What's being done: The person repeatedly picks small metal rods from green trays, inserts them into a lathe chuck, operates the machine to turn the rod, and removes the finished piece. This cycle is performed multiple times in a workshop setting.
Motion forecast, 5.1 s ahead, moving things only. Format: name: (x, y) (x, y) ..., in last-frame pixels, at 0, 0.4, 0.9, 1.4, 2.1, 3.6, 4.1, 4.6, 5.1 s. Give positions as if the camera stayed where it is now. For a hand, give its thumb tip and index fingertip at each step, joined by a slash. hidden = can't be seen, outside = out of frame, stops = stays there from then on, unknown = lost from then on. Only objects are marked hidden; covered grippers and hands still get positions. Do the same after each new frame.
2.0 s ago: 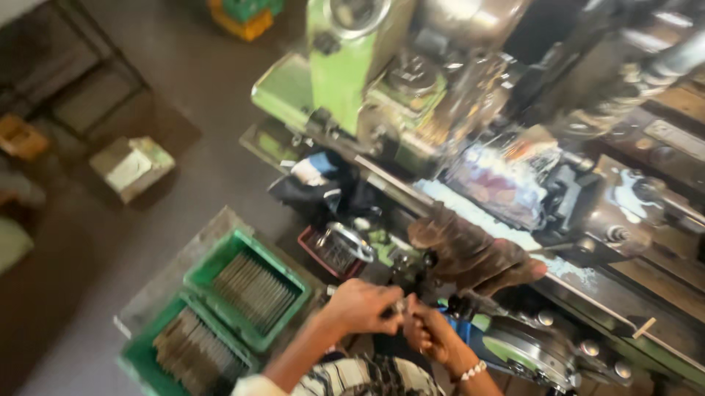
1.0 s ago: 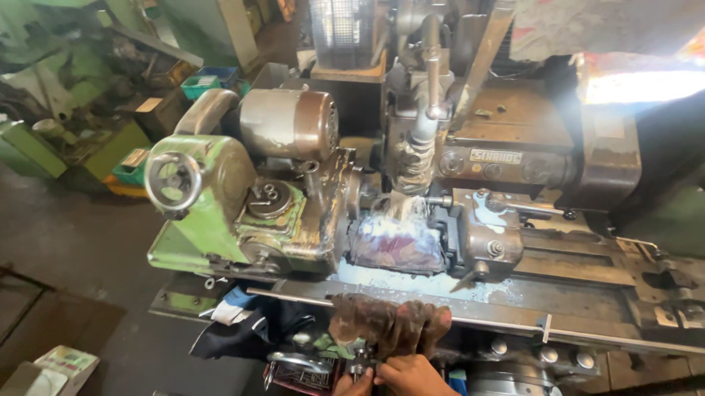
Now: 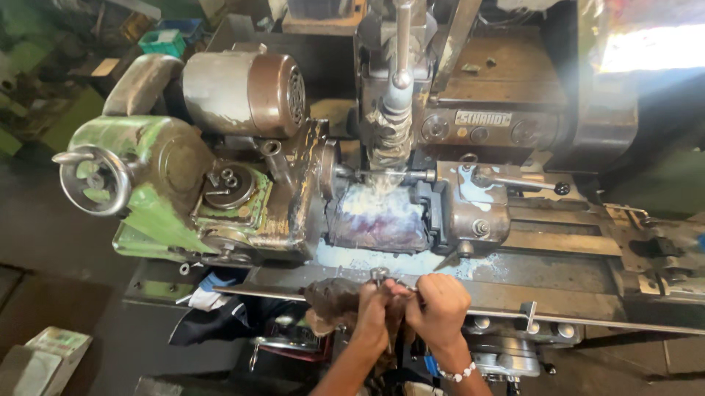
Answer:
small steel rod: (380, 288) (392, 240) (400, 189) (392, 207) (379, 185) (380, 176) stops
small steel rod: (383, 173) (383, 173) (384, 173) (394, 196) (388, 193) (385, 182) stops
metal drive dog clamp: (380, 275) (380, 213) hidden hidden (364, 184) (358, 180) stops
metal drive dog clamp: (357, 174) (357, 174) (357, 174) (365, 196) (359, 197) (358, 191) hidden hidden hidden
left hand: (394, 280)/(398, 291) (393, 219)/(390, 216) (386, 167)/(383, 167) (371, 181)/(370, 179) (371, 179)/(363, 179) (365, 171)/(362, 172) (367, 171)/(367, 169) (366, 168)/(366, 166) (361, 173)/(363, 167)
right hand: (411, 287)/(426, 297) (503, 225)/(501, 230) (547, 190)/(555, 188) (550, 188)/(556, 188) (548, 192)/(556, 191) (550, 191)/(559, 189) (546, 207)/(557, 204) (544, 207)/(557, 201) (549, 194)/(566, 184)

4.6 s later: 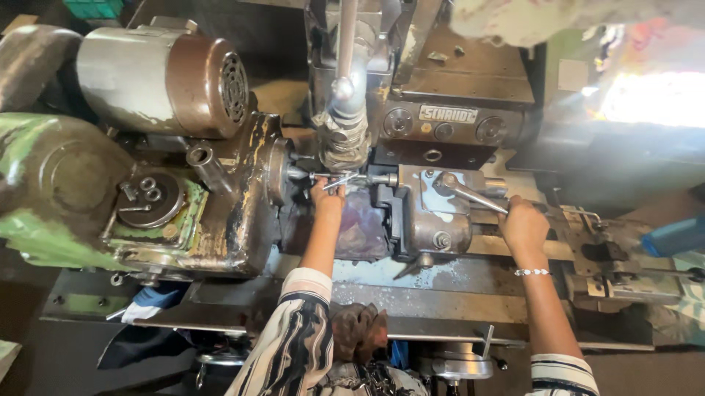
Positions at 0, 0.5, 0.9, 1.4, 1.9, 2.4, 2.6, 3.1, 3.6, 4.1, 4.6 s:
small steel rod: (339, 181) (336, 184) (330, 202) (228, 251) outside outside outside outside outside outside hidden
metal drive dog clamp: hidden hidden (301, 192) (223, 244) outside outside outside outside outside outside outside
left hand: (320, 169)/(321, 166) (315, 174)/(317, 167) (311, 172)/(311, 173) (247, 250)/(230, 251) outside outside outside outside outside outside unknown
right hand: (500, 214)/(513, 209) (506, 203)/(522, 195) (622, 372)/(601, 357) (436, 308)/(426, 315) (267, 391)/outside outside outside outside outside (331, 385)/(339, 380) outside

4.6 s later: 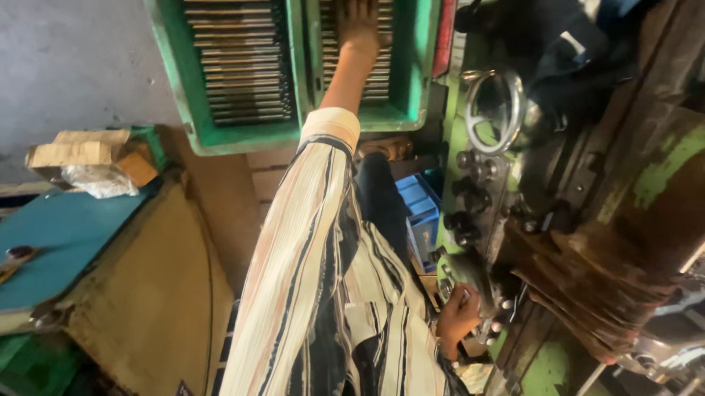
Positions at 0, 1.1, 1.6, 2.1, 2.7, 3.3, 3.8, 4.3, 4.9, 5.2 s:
small steel rod: hidden hidden (261, 45) (445, 191) (469, 233) (482, 275) (453, 272) (543, 237) (499, 221) (502, 229)
metal drive dog clamp: (454, 286) (439, 246) (442, 240) (480, 191) (488, 230) (482, 261) (443, 295) (565, 239) (553, 228) (557, 207)
right hand: (460, 285)/(461, 284) (448, 251)/(449, 249) (447, 247)/(450, 244) (498, 214)/(496, 211) (487, 243)/(498, 247) (501, 266)/(478, 267) (432, 266)/(431, 281) (545, 263)/(535, 259) (547, 266)/(554, 268) (570, 233)/(586, 232)

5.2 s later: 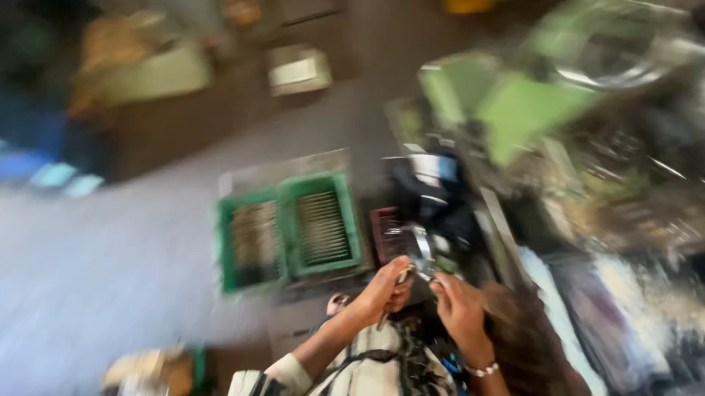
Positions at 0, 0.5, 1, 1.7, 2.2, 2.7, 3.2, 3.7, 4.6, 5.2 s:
small steel rod: hidden hidden hidden (695, 310) (695, 310) (695, 310) (687, 317) (646, 313) (651, 308) (631, 306)
small steel rod: (393, 297) (309, 293) (360, 273) (482, 341) (626, 385) (654, 387) outside (679, 309) (694, 315) (697, 319)
metal drive dog clamp: hidden hidden hidden hidden (658, 274) (658, 274) (658, 274) (630, 277) (624, 278) (624, 274)
metal drive dog clamp: (414, 267) (336, 249) (396, 234) (514, 343) (605, 370) (648, 354) (645, 309) (642, 274) (640, 268) (639, 267)
left hand: (404, 256)/(399, 284) (323, 245)/(342, 255) (386, 228)/(395, 245) (529, 376)/(507, 361) outside/(590, 395) (672, 366)/(665, 365) (697, 302)/(695, 299) (659, 277)/(652, 273) (653, 272)/(656, 275) (634, 265)/(642, 270)
right hand: (437, 285)/(437, 276) (356, 243)/(354, 236) (417, 239)/(416, 233) (518, 386)/(527, 383) outside outside outside outside outside outside

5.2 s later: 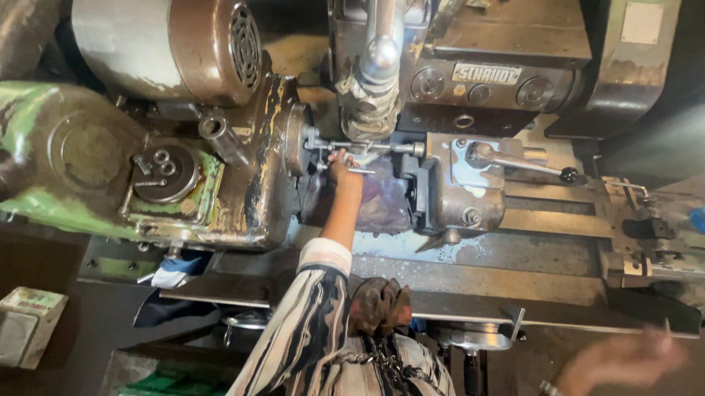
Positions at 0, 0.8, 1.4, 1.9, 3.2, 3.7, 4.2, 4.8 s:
small steel rod: (357, 169) (231, 358) outside outside outside hidden hidden hidden
metal drive dog clamp: (327, 164) (229, 354) outside outside (296, 395) outside outside outside
left hand: (328, 148)/(334, 144) (252, 342)/(241, 338) (250, 381)/outside outside outside unknown
right hand: (644, 329)/(633, 324) (374, 318)/(375, 322) (265, 358)/(261, 373) (252, 392)/outside (307, 375)/(311, 368) (400, 395)/(399, 390) (376, 387)/(375, 381) (356, 383)/(356, 378)

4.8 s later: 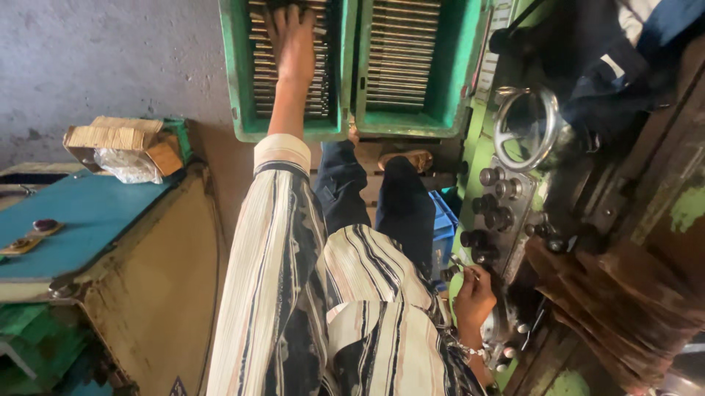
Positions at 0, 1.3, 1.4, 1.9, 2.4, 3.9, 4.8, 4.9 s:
small steel rod: hidden (543, 266) (569, 301) (522, 310) (588, 288) (702, 331) outside outside
metal drive dog clamp: (455, 263) (545, 262) (552, 282) (484, 328) (643, 281) outside outside outside
left hand: (308, 28)/(313, 7) (558, 269)/(561, 263) (571, 314)/(582, 295) (498, 357)/(528, 352) (653, 287)/(635, 279) (690, 344)/(689, 340) outside/(701, 373) outside/(694, 371)
right hand: (468, 270)/(471, 267) (530, 287)/(538, 283) (537, 304)/(530, 291) (471, 296)/(463, 313) (610, 335)/(614, 335) outside outside outside

